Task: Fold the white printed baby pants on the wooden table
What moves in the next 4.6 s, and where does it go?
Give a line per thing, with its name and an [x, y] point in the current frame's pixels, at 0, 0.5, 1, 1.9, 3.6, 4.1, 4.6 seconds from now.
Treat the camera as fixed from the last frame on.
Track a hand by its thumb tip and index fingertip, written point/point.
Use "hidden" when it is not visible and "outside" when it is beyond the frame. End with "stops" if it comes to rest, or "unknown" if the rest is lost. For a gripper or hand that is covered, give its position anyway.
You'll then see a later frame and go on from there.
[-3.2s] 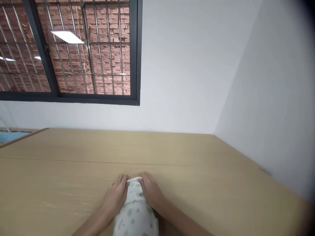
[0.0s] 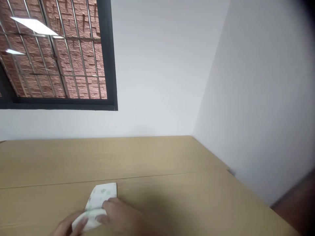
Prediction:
white printed baby pants: [98, 206] [103, 198] [102, 203] [101, 204] [89, 215] [94, 216] [90, 218]
right hand: [100, 217]/[102, 212] [111, 191]/[111, 190] [109, 189]/[110, 193] [110, 189]/[109, 187] [92, 209]/[97, 194] [100, 200]/[97, 194] [109, 183]/[109, 176]

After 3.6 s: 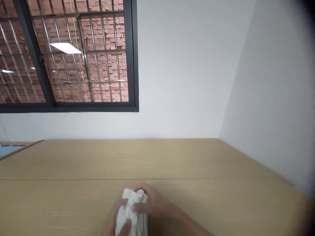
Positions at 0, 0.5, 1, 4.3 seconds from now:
white printed baby pants: [132, 213] [134, 216] [132, 217] [145, 233]
right hand: [135, 207]/[134, 192] [137, 199]/[132, 192] [147, 181]/[144, 174] [166, 171]/[166, 166]

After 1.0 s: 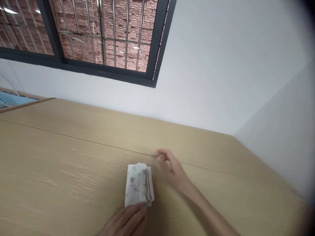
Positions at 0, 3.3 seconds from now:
white printed baby pants: [139, 186] [177, 231]
left hand: [140, 227]/[150, 216] [90, 161]/[94, 158]
right hand: [159, 161]/[155, 153] [235, 174]/[211, 160]

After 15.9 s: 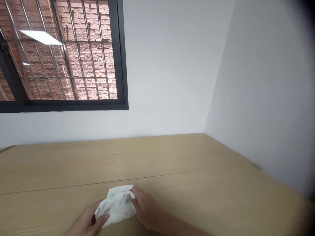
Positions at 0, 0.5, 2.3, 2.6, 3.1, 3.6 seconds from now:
white printed baby pants: [117, 206] [121, 199] [116, 198] stops
left hand: [108, 213]/[111, 204] [111, 195]/[114, 187] [118, 212]/[122, 206] [118, 210]/[119, 201] [116, 212]/[119, 201] [115, 210]/[118, 200]
right hand: [133, 198]/[129, 200] [132, 187]/[130, 190] [125, 196]/[121, 180] [124, 201]/[122, 180] [120, 216]/[120, 185] [126, 210]/[120, 185]

